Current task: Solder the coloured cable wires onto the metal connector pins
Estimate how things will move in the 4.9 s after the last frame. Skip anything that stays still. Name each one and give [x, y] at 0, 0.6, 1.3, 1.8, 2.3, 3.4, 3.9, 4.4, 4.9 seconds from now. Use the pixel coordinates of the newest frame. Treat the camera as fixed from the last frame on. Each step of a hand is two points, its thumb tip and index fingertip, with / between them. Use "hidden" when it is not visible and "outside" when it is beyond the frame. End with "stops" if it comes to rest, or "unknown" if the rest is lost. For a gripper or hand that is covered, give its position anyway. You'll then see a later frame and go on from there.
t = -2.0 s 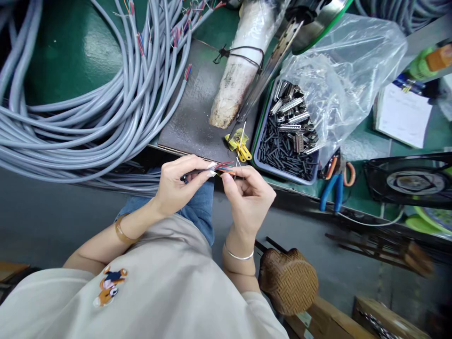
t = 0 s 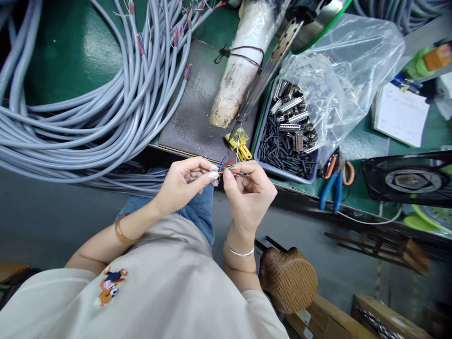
grey cable with coloured wire ends: [217, 171] [218, 171] [219, 170] [219, 169] [221, 170] [222, 174] stops
left hand: [267, 178]/[255, 174] [268, 181]/[256, 176] [271, 178]/[261, 176] [267, 176]/[259, 175] [260, 174]/[261, 175] [261, 178]/[263, 177] [264, 182]/[263, 184] [264, 183]/[264, 185] [264, 180]/[262, 181]
right hand: [263, 170]/[265, 174] [263, 168]/[260, 163] [295, 164]/[277, 169] [267, 167]/[267, 169] [267, 169]/[266, 166] [269, 168]/[269, 170] stops

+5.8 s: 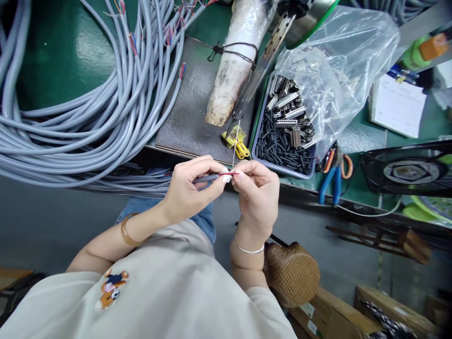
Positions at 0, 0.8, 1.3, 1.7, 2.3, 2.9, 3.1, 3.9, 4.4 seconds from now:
grey cable with coloured wire ends: [223, 174] [215, 164] [213, 163] [212, 163] [217, 167] [212, 164] [212, 164] [214, 169] [218, 172]
left hand: [268, 176]/[265, 179] [264, 167]/[248, 169] [263, 163]/[248, 168] [261, 162]/[244, 169] [266, 171]/[249, 174] [261, 165]/[245, 172] [261, 165]/[245, 172] [264, 170]/[247, 174] [269, 179]/[255, 176]
right hand: [270, 170]/[270, 174] [260, 166]/[258, 167] [260, 165]/[259, 168] [259, 164]/[259, 165] [262, 165]/[261, 166] [272, 163]/[264, 156] [266, 167]/[260, 157] [261, 168]/[259, 172] [261, 170]/[260, 172]

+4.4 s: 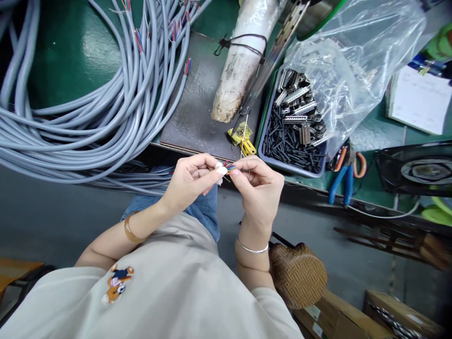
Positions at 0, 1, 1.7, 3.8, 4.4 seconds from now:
grey cable with coloured wire ends: [223, 169] [222, 176] [218, 180] [195, 175] [214, 166]
metal multi-pin connector: hidden hidden hidden [359, 162] [319, 155]
thin solder wire: [243, 141] [245, 145] [248, 148] [320, 146] [285, 121]
left hand: [275, 176]/[260, 174] [273, 184]/[258, 186] [268, 185]/[256, 187] [241, 176]/[229, 176] [261, 166]/[246, 169]
right hand: [266, 168]/[266, 170] [301, 162]/[286, 179] [312, 159]/[297, 186] [416, 180]/[410, 177] [379, 161]/[382, 166]

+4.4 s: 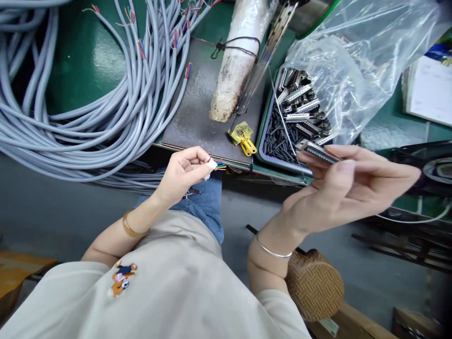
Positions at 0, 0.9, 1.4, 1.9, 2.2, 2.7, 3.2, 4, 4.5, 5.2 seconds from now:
grey cable with coloured wire ends: [214, 165] [187, 188] [201, 164] [216, 162] [215, 163] [186, 193] [183, 196] [215, 170] [217, 166] [223, 147]
metal multi-pin connector: [318, 153] [237, 169] [228, 165] [241, 158] [233, 165] [262, 179] [247, 169] [228, 162] [240, 161] [234, 146]
thin solder wire: [282, 121] [258, 135] [252, 139] [247, 135] [245, 138] [260, 139] [259, 135] [244, 138] [253, 131] [253, 125]
left hand: [260, 164]/[245, 169] [227, 183]/[226, 191] [243, 165]/[234, 167] [262, 160]/[246, 166] [263, 162]/[248, 166] [227, 186]/[224, 192] [224, 191]/[220, 193] [258, 172]/[246, 173] [263, 167]/[248, 170] [270, 147]/[257, 151]
right hand: [378, 157]/[382, 163] [272, 185]/[270, 185] [267, 182]/[263, 181] [287, 171]/[291, 172] [278, 175]/[283, 176] [301, 187]/[311, 185] [282, 180]/[288, 180] [264, 173]/[264, 170] [277, 175]/[278, 173] [277, 159]/[279, 162]

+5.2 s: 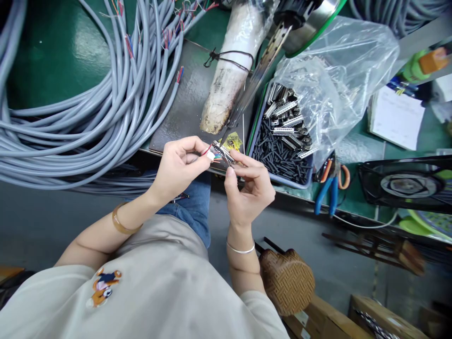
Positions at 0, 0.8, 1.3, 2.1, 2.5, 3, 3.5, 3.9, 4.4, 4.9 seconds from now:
metal multi-pin connector: [223, 154] [227, 151] [227, 150] [223, 148] [222, 152] [220, 153] [223, 148] stops
left hand: [259, 158]/[247, 161] [256, 154]/[248, 159] [255, 152]/[247, 158] [254, 153]/[247, 158] [251, 155]/[247, 159] [255, 161]/[247, 165] [252, 155]/[248, 160] [254, 152]/[246, 157] stops
right hand: [266, 170]/[268, 173] [266, 167]/[269, 170] [265, 165]/[266, 167] [264, 163]/[266, 166] [262, 166]/[264, 169] [266, 164]/[268, 167] [264, 164]/[266, 168] [265, 160]/[266, 165] [260, 162]/[261, 166] [263, 159]/[264, 163]

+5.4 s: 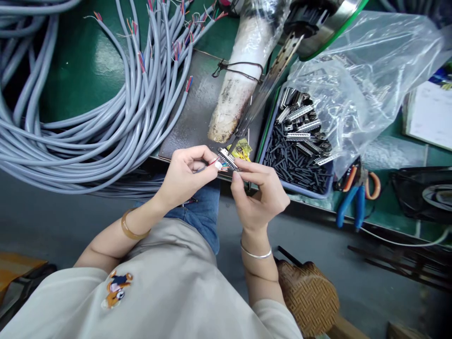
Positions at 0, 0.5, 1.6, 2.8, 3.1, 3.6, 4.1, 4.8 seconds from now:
grey cable with coloured wire ends: [218, 165] [218, 169] [217, 167] [214, 173] [215, 172] [217, 173] [214, 178] [218, 185]
metal multi-pin connector: [227, 159] [229, 164] [226, 164] [225, 169] [223, 167] [226, 169] [222, 173] [226, 185]
thin solder wire: [249, 143] [250, 146] [247, 148] [243, 154] [242, 152] [239, 153] [239, 153] [255, 146]
left hand: [263, 167]/[255, 170] [262, 172]/[255, 174] [261, 170]/[253, 173] [259, 172]/[249, 177] [259, 174]/[252, 177] [260, 174]/[252, 178] [262, 180]/[249, 179] [265, 193]/[254, 189]
right hand: [270, 174]/[271, 177] [280, 181]/[284, 180] [270, 177]/[272, 176] [285, 181]/[287, 182] [269, 179]/[270, 182] [269, 181]/[269, 182] [267, 181]/[269, 184] [269, 187]/[266, 187]

